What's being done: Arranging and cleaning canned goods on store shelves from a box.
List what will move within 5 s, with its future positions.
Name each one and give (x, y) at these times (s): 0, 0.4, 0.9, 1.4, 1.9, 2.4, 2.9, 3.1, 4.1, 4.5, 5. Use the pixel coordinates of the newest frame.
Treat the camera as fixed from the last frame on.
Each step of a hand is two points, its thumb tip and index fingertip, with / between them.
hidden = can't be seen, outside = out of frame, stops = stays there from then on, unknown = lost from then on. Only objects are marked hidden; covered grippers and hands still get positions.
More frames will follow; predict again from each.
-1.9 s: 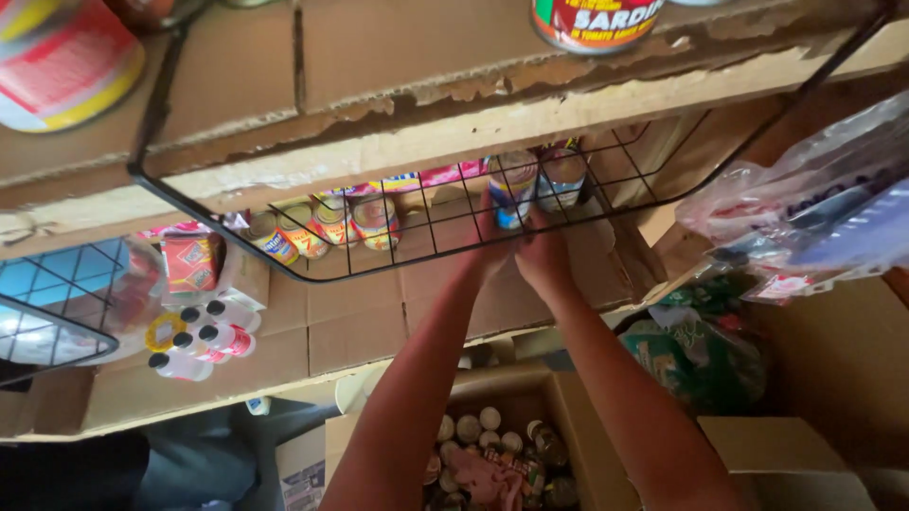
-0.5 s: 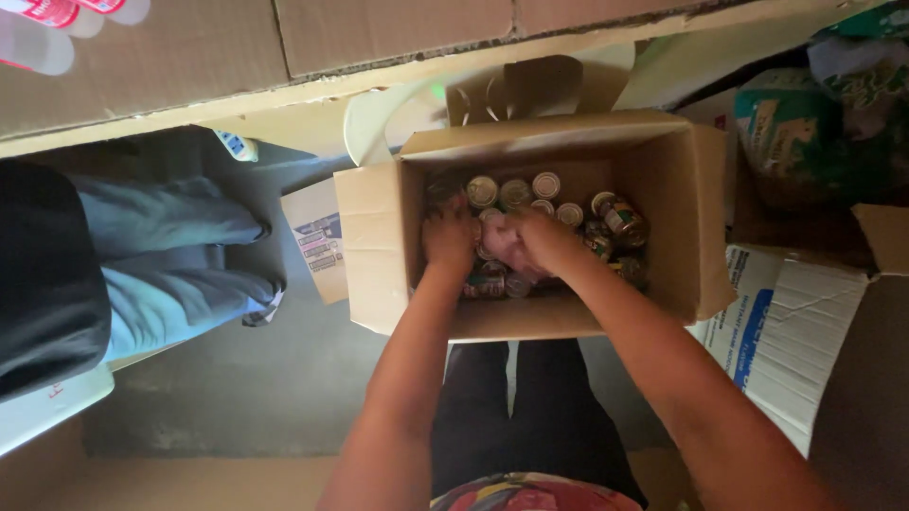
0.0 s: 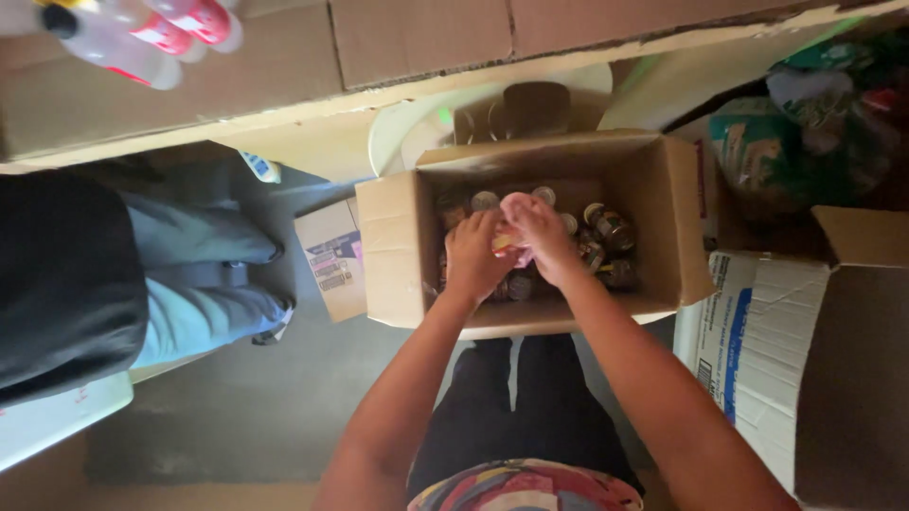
pink cloth: (520, 227) (582, 288) (715, 312) (737, 354) (686, 351) (490, 8) outside outside (596, 245) (527, 229) (493, 222)
slim orange Lucky 7 can: (503, 243) (536, 238) (646, 315) (660, 324) (596, 244) outside outside outside hidden hidden hidden
wide red and blue can: hidden hidden hidden hidden hidden hidden hidden hidden hidden (478, 239) (501, 246)
left hand: (513, 255)/(501, 218) (544, 265)/(535, 241) (648, 341)/(658, 289) (660, 400)/(689, 318) (641, 330)/(630, 240) outside outside outside (491, 217)/(493, 185) (467, 231)/(444, 210) (495, 219)/(477, 203)
right hand: (515, 208)/(509, 208) (593, 248)/(588, 233) (718, 273)/(653, 258) (740, 299)/(706, 257) (663, 309)/(672, 242) (478, 17)/outside outside outside (581, 232)/(564, 164) (526, 221)/(525, 196) (488, 210)/(482, 205)

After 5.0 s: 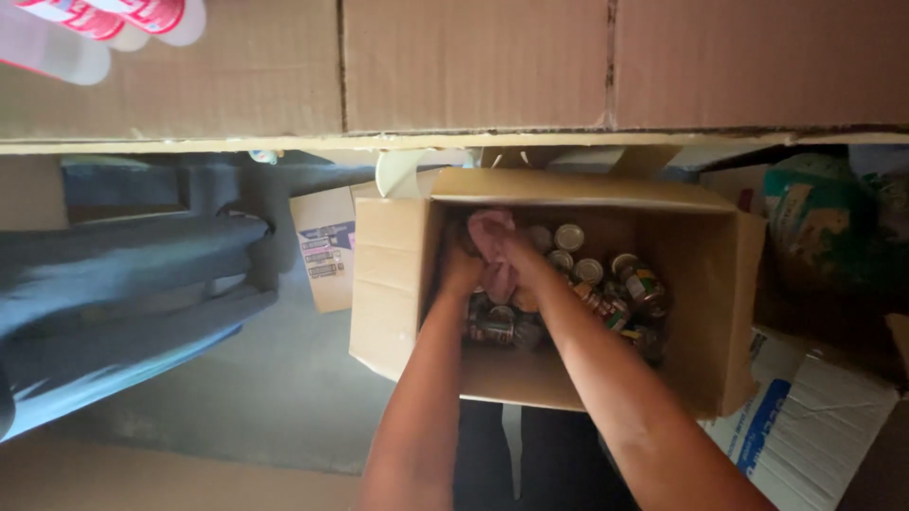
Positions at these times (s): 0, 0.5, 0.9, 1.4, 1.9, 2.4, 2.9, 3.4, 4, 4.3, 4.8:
pink cloth: (493, 250) (589, 333) (689, 490) outside outside (721, 481) (784, 121) outside outside outside (665, 364)
wide red and blue can: (501, 306) (557, 385) (669, 482) outside outside outside outside outside outside outside outside
left hand: (496, 242)/(478, 218) (574, 374)/(563, 298) (632, 434)/(604, 363) (747, 500)/(718, 425) outside/(695, 465) (681, 500)/(588, 361) outside outside outside outside (631, 330)/(612, 276)
right hand: (490, 236)/(485, 227) (577, 325)/(574, 286) (696, 496)/(722, 422) outside outside (712, 467)/(736, 418) (734, 101)/outside outside outside outside (731, 336)/(710, 304)

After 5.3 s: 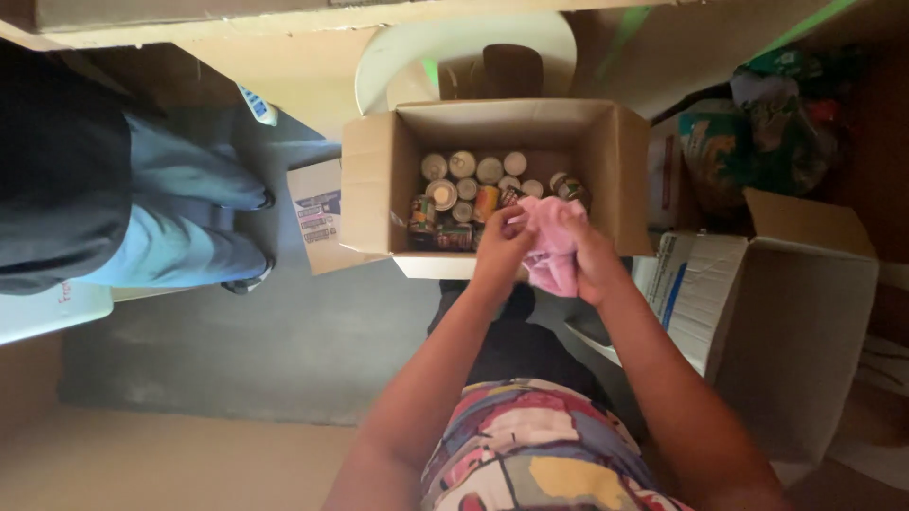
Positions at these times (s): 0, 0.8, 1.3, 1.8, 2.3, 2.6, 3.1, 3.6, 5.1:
pink cloth: (551, 243) (445, 215) (503, 213) (649, 218) (766, 260) (750, 251) (820, 268) outside hidden
dark red Young's Town can: (423, 214) (427, 240) (460, 224) (583, 225) (759, 334) (754, 305) (861, 292) hidden hidden
left hand: (533, 224)/(525, 207) (429, 230)/(439, 225) (440, 219)/(450, 218) (572, 199)/(558, 158) (677, 293)/(748, 213) (701, 281)/(793, 242) (724, 273)/(908, 291) unknown
right hand: (560, 210)/(547, 209) (430, 208)/(425, 204) (487, 212)/(483, 211) (651, 201)/(646, 190) (775, 222)/(777, 192) (738, 239)/(771, 190) (870, 228)/(873, 174) outside unknown

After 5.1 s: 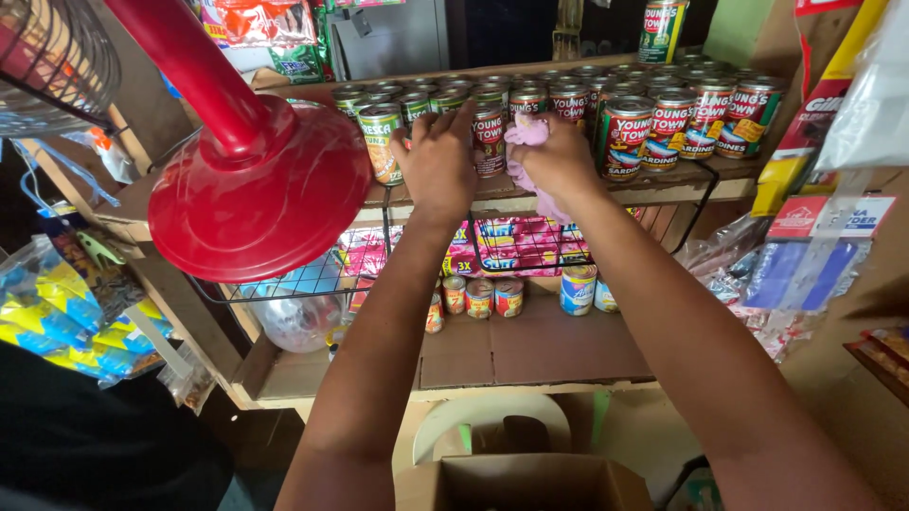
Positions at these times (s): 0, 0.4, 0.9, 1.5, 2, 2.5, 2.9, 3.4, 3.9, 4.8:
pink cloth: (533, 160) (534, 164) (545, 220) (553, 405) outside outside outside outside (586, 492) (568, 450)
red Young's Town sardine can: hidden hidden hidden hidden hidden hidden outside outside outside (535, 439)
left hand: (473, 154)/(469, 101) (468, 156)/(457, 99) (489, 217)/(468, 161) (538, 393)/(540, 377) outside outside outside outside outside/(553, 505) (522, 429)/(524, 428)
right hand: (509, 151)/(519, 123) (512, 158)/(524, 129) (527, 201)/(532, 175) (539, 364)/(537, 355) outside outside outside (596, 491)/(584, 486) (574, 504)/(571, 475) (560, 475)/(569, 424)

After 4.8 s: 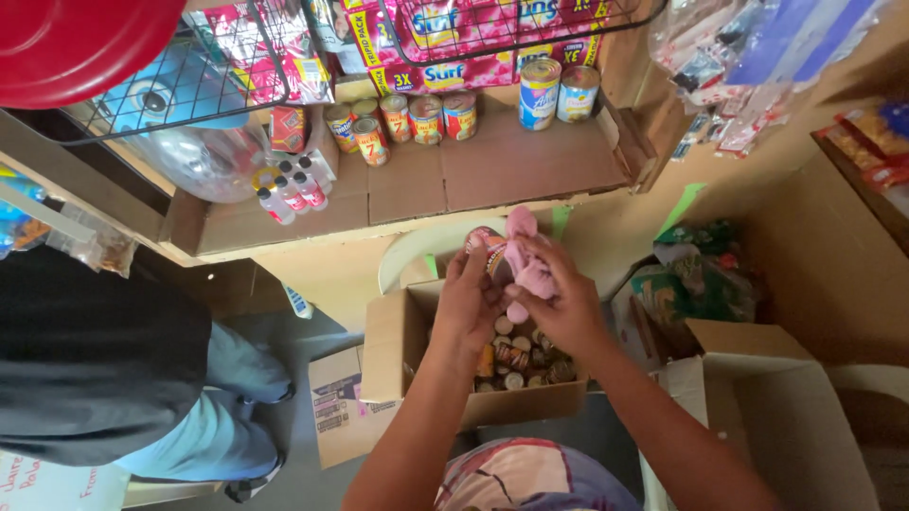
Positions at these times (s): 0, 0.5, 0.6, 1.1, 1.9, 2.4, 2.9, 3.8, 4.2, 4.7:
pink cloth: (527, 263) (565, 245) (588, 226) outside outside outside outside outside outside (591, 123)
red Young's Town sardine can: (491, 255) (493, 217) (494, 190) outside outside outside outside stops
left hand: (478, 245)/(481, 242) (503, 223)/(462, 190) (507, 201)/(464, 161) outside outside outside outside outside outside (489, 60)/(481, 20)
right hand: (517, 287)/(529, 237) (563, 234)/(567, 211) (580, 199)/(577, 177) outside outside outside outside outside outside (552, 51)/(575, 40)

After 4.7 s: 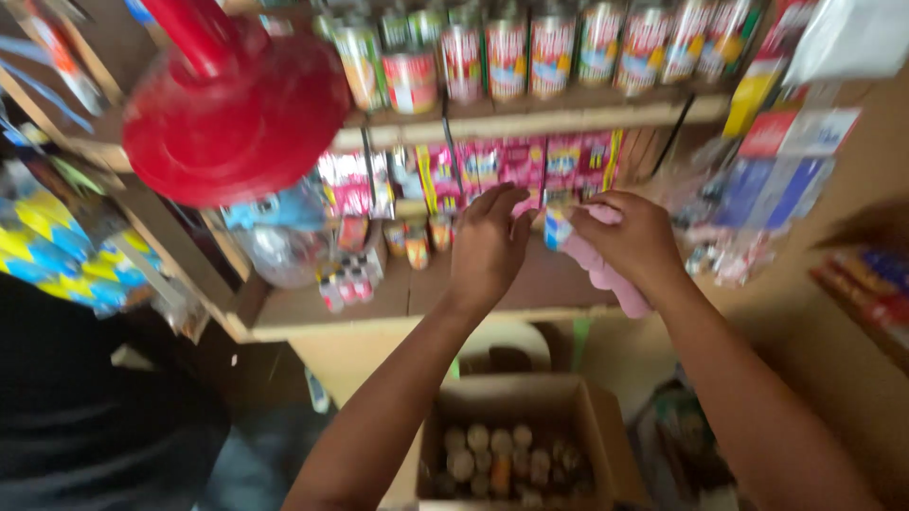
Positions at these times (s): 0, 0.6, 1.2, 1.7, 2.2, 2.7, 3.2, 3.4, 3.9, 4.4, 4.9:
pink cloth: (602, 258) (562, 497) outside (547, 477) (581, 374) (681, 224) (681, 71) (667, 89) (658, 105) (622, 303) (571, 486)
red Young's Town sardine can: hidden hidden hidden (511, 489) (551, 382) (617, 159) (651, 1) (650, 3) (643, 9) hidden hidden
left hand: (527, 212)/(523, 188) (485, 476)/(481, 473) outside (525, 506)/(507, 481) (558, 413)/(540, 364) (624, 204)/(588, 133) (642, 44)/outside (616, 51)/(609, 13) (612, 53)/(604, 32) (577, 249)/(575, 238) (524, 507)/(523, 503)
right hand: (571, 209)/(588, 202) (545, 476)/(550, 467) outside (536, 456)/(534, 455) (571, 350)/(566, 350) (659, 216)/(673, 163) (659, 57)/outside (649, 75)/outside (638, 99)/(665, 16) (594, 302)/(590, 264) (551, 479)/(547, 466)

